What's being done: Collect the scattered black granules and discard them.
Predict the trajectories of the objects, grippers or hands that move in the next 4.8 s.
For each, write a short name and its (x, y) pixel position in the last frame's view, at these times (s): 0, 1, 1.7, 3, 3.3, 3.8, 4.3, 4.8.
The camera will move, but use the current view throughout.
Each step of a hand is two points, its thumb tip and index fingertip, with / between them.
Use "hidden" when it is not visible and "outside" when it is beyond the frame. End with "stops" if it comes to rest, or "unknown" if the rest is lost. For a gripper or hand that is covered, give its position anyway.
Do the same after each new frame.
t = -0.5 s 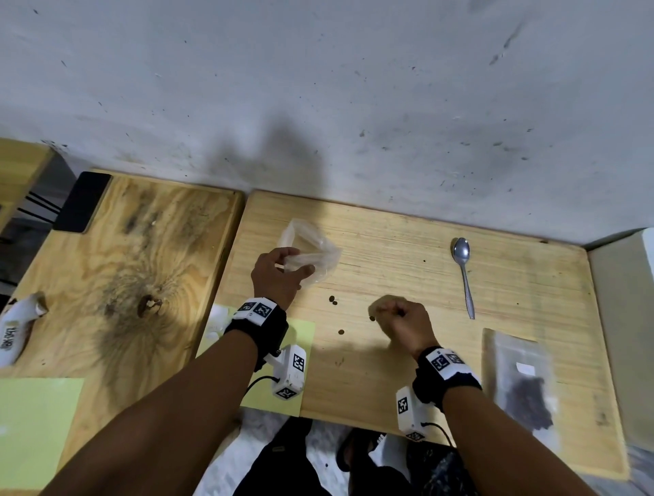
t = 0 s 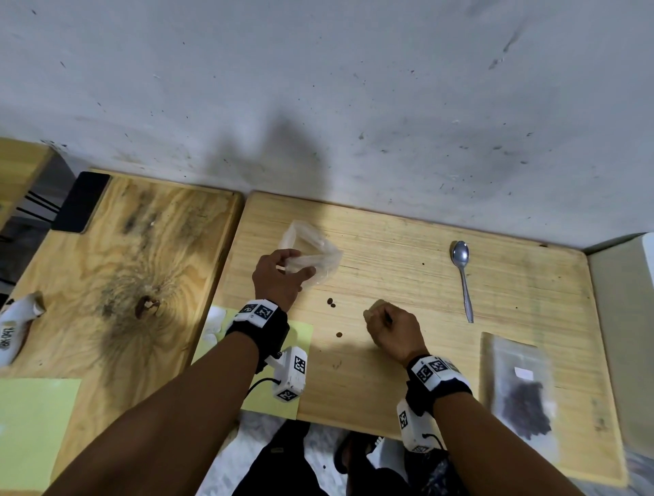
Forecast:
clear plastic bag: (311, 253) (302, 264) (298, 255) (298, 250) (299, 253) (297, 250) (322, 257) (525, 367)
left hand: (315, 268)/(302, 255) (307, 280)/(292, 267) (300, 272)/(288, 257) (302, 266)/(288, 252) (303, 270)/(290, 256) (300, 268)/(287, 253) (326, 274)/(313, 258) (505, 387)/(506, 361)
right hand: (372, 315)/(372, 324) (338, 336)/(337, 331) (368, 310)/(368, 313) (362, 301)/(358, 303) (336, 299)/(335, 298) (326, 305)/(329, 308) (373, 291)/(371, 305) (526, 405)/(522, 444)

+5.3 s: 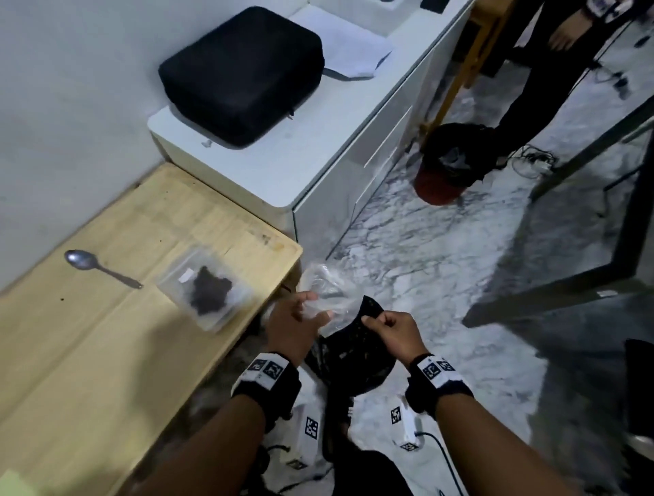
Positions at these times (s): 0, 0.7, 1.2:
right hand: (365, 317)/(383, 332) (366, 326)/(368, 324) (364, 320)/(360, 314)

